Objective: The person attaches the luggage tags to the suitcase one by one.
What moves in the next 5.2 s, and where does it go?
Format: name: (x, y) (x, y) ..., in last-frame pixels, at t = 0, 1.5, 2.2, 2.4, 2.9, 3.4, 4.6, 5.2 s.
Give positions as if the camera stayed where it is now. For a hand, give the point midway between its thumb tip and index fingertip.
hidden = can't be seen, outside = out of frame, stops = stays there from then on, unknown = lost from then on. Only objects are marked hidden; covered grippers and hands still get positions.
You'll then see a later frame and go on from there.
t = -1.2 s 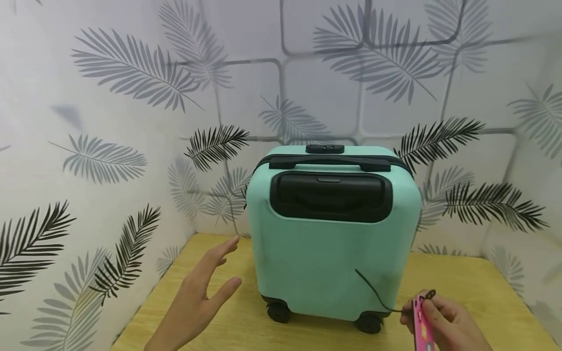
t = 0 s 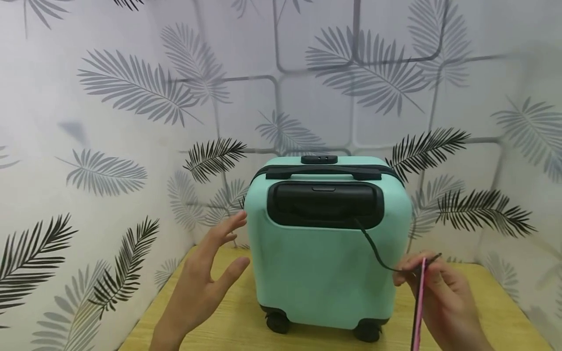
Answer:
pink luggage tag with black strap: (419, 310) (397, 245) (380, 218) (376, 213) (369, 204) (370, 203) (359, 203) (357, 203)
left hand: (250, 233) (280, 175) (301, 158) (308, 156) (317, 156) (320, 162) (324, 163) (324, 158)
right hand: (407, 258) (387, 202) (375, 184) (371, 181) (364, 174) (366, 173) (355, 173) (352, 173)

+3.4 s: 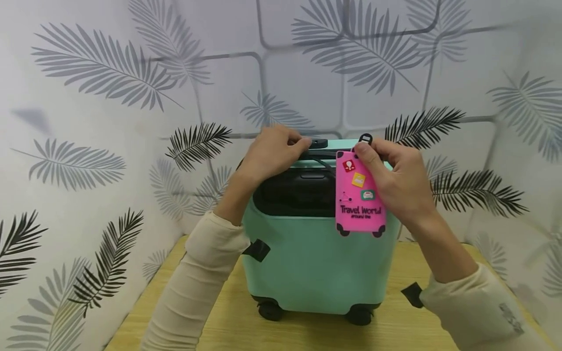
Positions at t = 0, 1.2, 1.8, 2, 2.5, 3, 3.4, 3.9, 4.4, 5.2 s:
pink luggage tag with black strap: (360, 193) (349, 193) (347, 193) (346, 193) (342, 194) (337, 195) (331, 195) (327, 197) (324, 193) (314, 185)
left hand: (308, 150) (312, 151) (313, 145) (313, 145) (308, 143) (312, 144) (313, 143) (313, 142) (310, 138) (312, 128)
right hand: (356, 161) (344, 162) (341, 161) (339, 160) (335, 162) (331, 163) (328, 164) (320, 162) (312, 158) (316, 149)

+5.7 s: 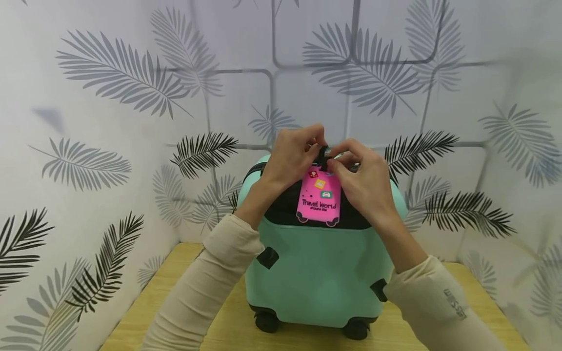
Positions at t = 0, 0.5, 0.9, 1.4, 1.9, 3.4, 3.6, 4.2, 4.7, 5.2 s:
left hand: (318, 148) (318, 151) (319, 154) (320, 157) (325, 162) stops

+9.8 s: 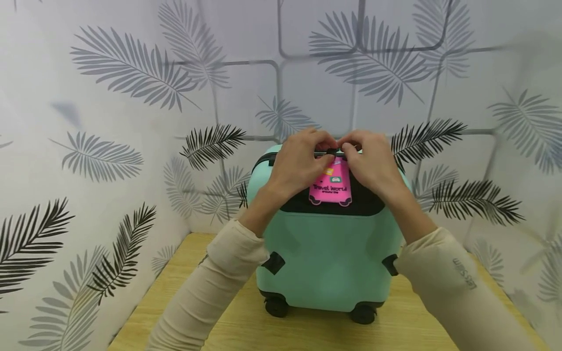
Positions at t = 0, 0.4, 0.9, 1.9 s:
right hand: (338, 146) (331, 146) (333, 138) (343, 113)

